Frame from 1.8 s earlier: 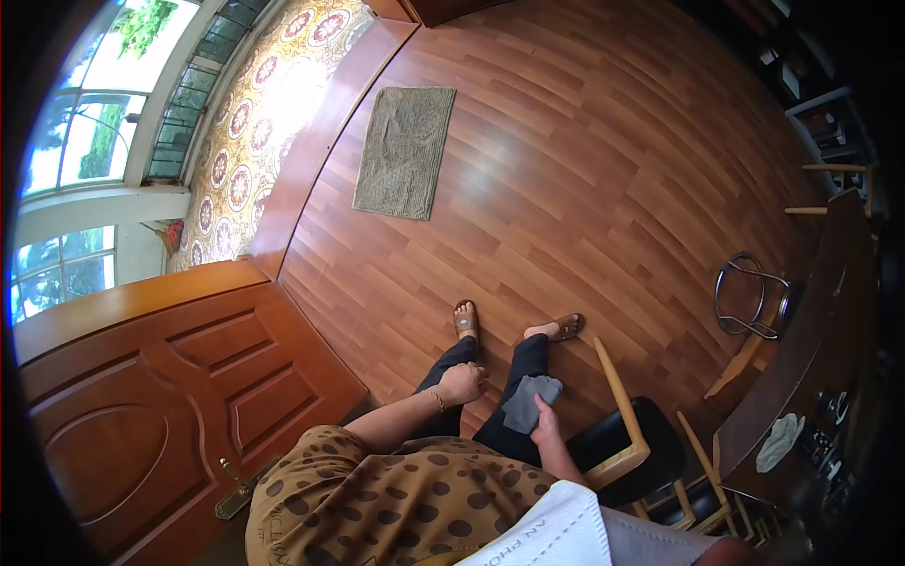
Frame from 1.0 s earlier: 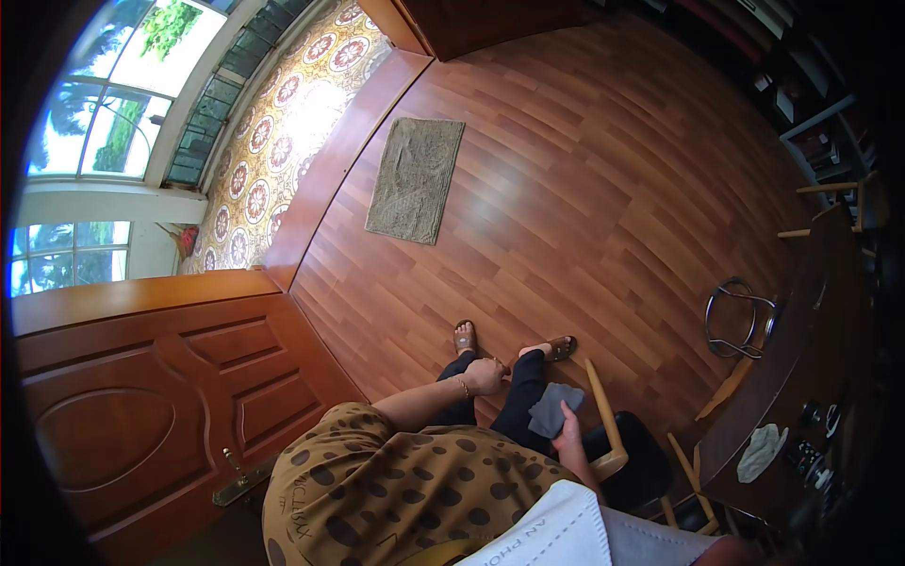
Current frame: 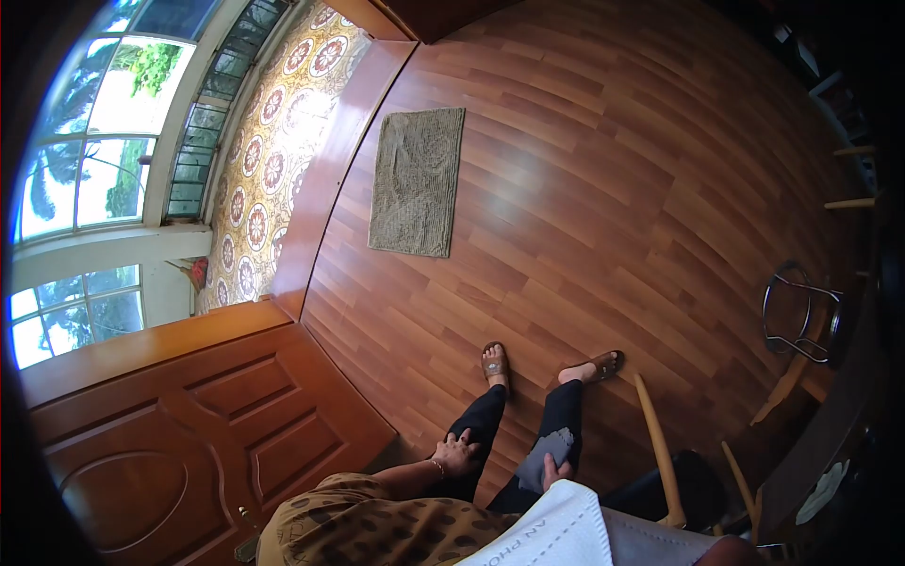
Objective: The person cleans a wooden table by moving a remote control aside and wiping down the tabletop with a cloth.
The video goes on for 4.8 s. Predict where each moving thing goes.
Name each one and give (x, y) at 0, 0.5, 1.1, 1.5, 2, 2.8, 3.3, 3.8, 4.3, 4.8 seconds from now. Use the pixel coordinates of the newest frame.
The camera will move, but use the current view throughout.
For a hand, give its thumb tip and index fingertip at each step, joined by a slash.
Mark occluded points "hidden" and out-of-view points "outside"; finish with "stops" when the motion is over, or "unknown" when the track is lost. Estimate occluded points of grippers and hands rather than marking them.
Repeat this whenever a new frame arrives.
gray cleaning cloth: (544, 456) (544, 451) (547, 451) (548, 452) (546, 453) (550, 443) (693, 443) (834, 476) hidden hidden
left hand: (478, 464)/(479, 445) (478, 458)/(482, 446) (480, 458)/(485, 447) (481, 460)/(486, 449) (479, 462)/(484, 453) (478, 460)/(481, 450) (508, 395)/(511, 377) (631, 283)/(626, 268) (750, 115)/(739, 113) (826, 104)/(815, 99)
right hand: (549, 454)/(550, 453) (545, 453)/(545, 454) (549, 454)/(549, 455) (550, 455)/(550, 456) (550, 456)/(548, 458) (553, 440)/(556, 443) (662, 468)/(661, 460) unknown

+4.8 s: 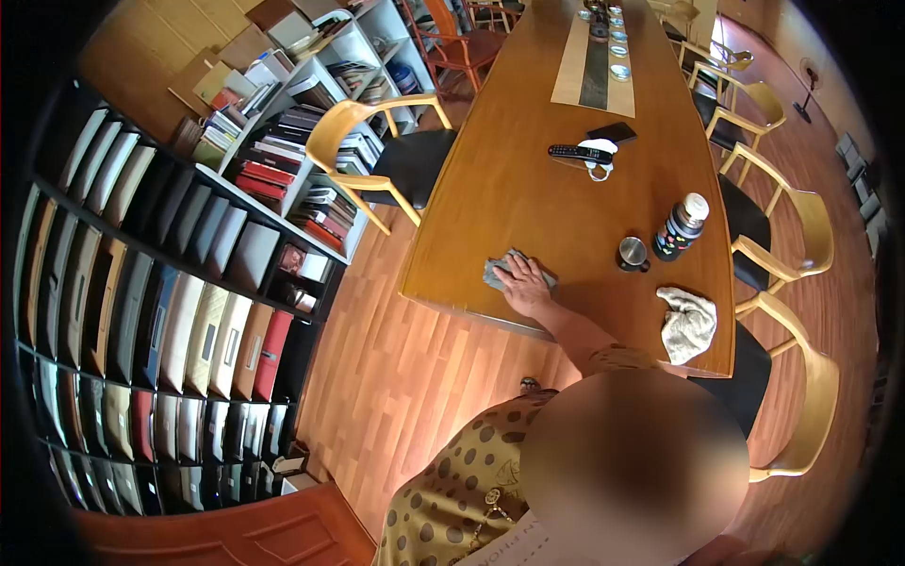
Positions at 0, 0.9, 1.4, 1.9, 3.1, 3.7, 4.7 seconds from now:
gray cleaning cloth: (512, 275) (432, 253) (522, 276) (537, 242) (519, 249) stops
black remote control: (580, 153) (580, 153) (580, 153) (580, 153) (597, 139) (607, 153) (630, 207)
white face mask: (598, 154) (598, 154) (598, 154) (598, 154) (598, 154) (605, 158) (638, 198)
left hand: (427, 463)/(425, 461) (319, 342)/(319, 342) (366, 260)/(372, 260) (396, 188)/(401, 185) (580, 132)/(593, 136) (588, 157)/(602, 147) (571, 138)/(586, 126)
right hand: (506, 290)/(498, 267) (420, 263)/(420, 247) (510, 278)/(529, 267) (527, 242)/(547, 236) (505, 245)/(522, 255) stops

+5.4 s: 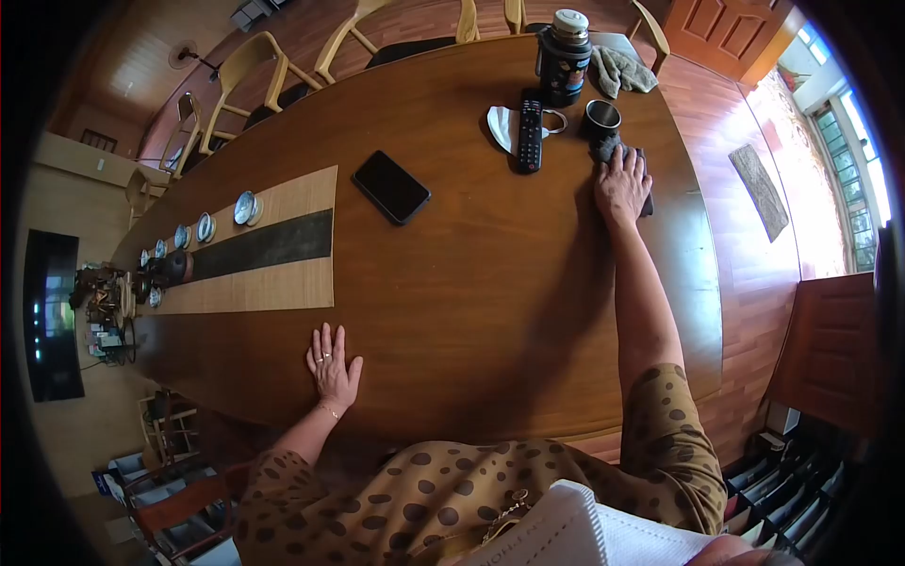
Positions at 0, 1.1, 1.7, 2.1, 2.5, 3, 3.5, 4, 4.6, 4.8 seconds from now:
gray cleaning cloth: (617, 163) (421, 237) (572, 288) (705, 340) (375, 348) (614, 370) (512, 368) (529, 322) (658, 201) (611, 174)
left hand: (358, 359)/(338, 328) (358, 357)/(333, 330) (322, 348)/(310, 324) (342, 353)/(321, 324) (303, 363)/(292, 341) (290, 394)/(272, 382) stops
right hand: (605, 164)/(622, 148) (401, 249)/(418, 219) (559, 301)/(563, 274) (693, 335)/(707, 317) (364, 367)/(361, 348) (604, 378)/(608, 355) (484, 383)/(497, 359) (518, 338)/(506, 313) (647, 195)/(657, 178) (595, 174)/(606, 153)

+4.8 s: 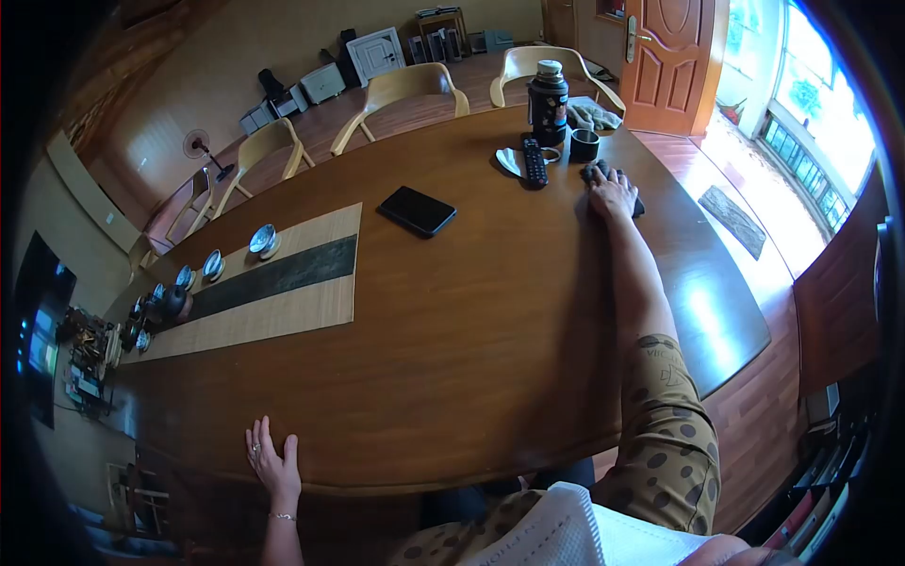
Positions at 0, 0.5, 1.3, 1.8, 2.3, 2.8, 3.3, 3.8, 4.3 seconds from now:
gray cleaning cloth: (605, 181) (506, 246) (412, 203) (382, 228) (321, 439) (605, 309) (456, 247) (592, 264) (694, 335)
left hand: (290, 439)/(263, 419) (287, 439)/(266, 422) (286, 440)/(266, 423) (286, 439)/(263, 422) (273, 440)/(256, 423) (284, 435)/(258, 414) (280, 435)/(253, 416) (264, 433)/(248, 419) (270, 433)/(250, 419)
right hand: (592, 183)/(597, 167) (494, 258)/(494, 235) (402, 207)/(403, 191) (374, 243)/(366, 229) (319, 476)/(301, 446) (605, 323)/(592, 300) (440, 257)/(443, 250) (573, 303)/(573, 265) (684, 344)/(686, 316)

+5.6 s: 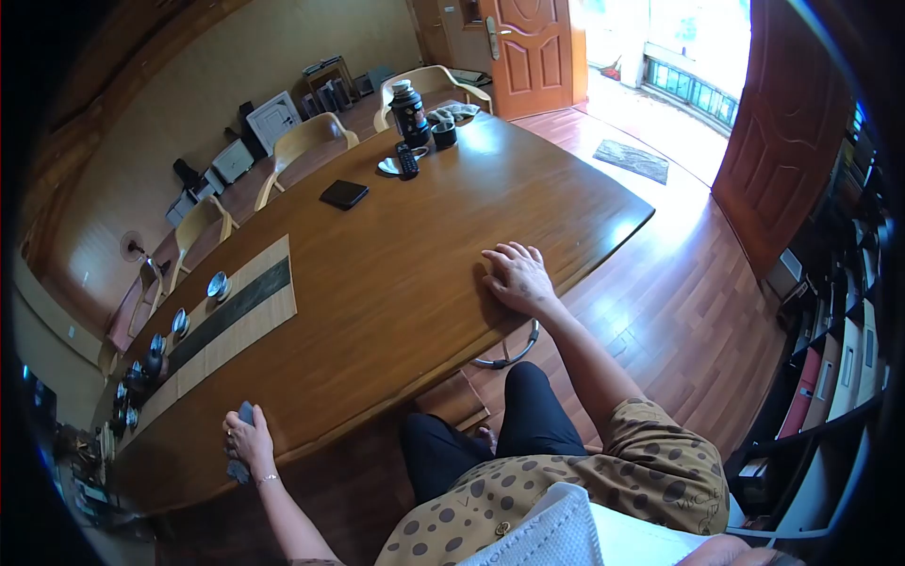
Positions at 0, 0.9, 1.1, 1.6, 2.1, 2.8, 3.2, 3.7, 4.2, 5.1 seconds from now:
gray cleaning cloth: (242, 436) (213, 441) (224, 433) (250, 370) (194, 474) (347, 380) (209, 462) (318, 319) (311, 248) (381, 321)
left hand: (255, 409)/(238, 417) (219, 428)/(204, 425) (236, 416)/(219, 414) (272, 360)/(262, 343) (196, 454)/(186, 451) (393, 392)/(375, 361) (216, 435)/(202, 440) (358, 321)/(335, 296) (342, 227)/(323, 222) (423, 341)/(419, 306)

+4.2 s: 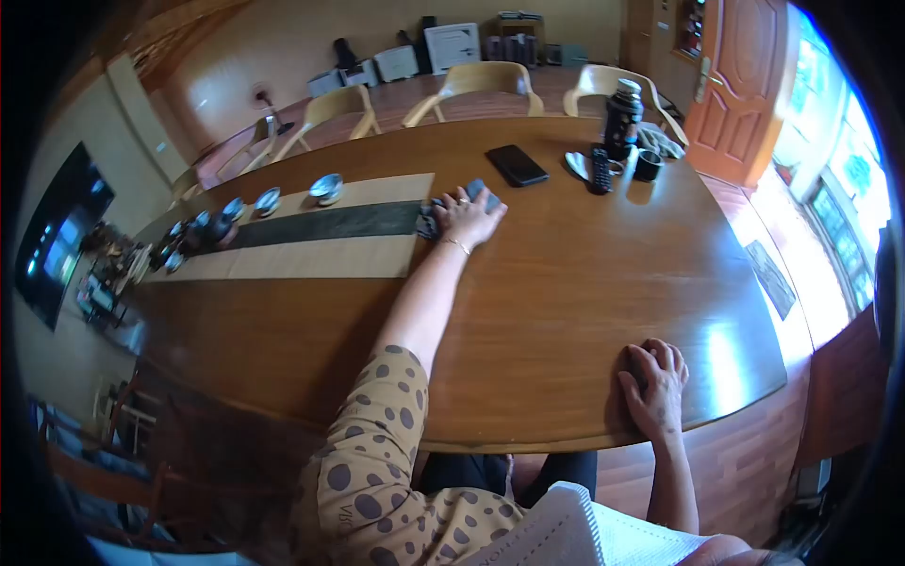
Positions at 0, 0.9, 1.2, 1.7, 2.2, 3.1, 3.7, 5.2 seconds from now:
gray cleaning cloth: (455, 209) (503, 357) (312, 363) (491, 391) (502, 418) (705, 398) (732, 409) (549, 432)
left hand: (504, 207)/(482, 188) (535, 406)/(553, 364) (337, 382)/(328, 350) (493, 390)/(476, 342) (326, 376)/(304, 352) (331, 383)/(314, 370) (334, 385)/(312, 369) (551, 448)/(555, 449)
right hand: (626, 378)/(636, 351) (624, 376)/(635, 349) (626, 375)/(636, 349) (541, 407)/(563, 362) (451, 467)/(457, 421) (712, 395)/(729, 404) (747, 407)/(740, 384) (565, 436)/(542, 433)

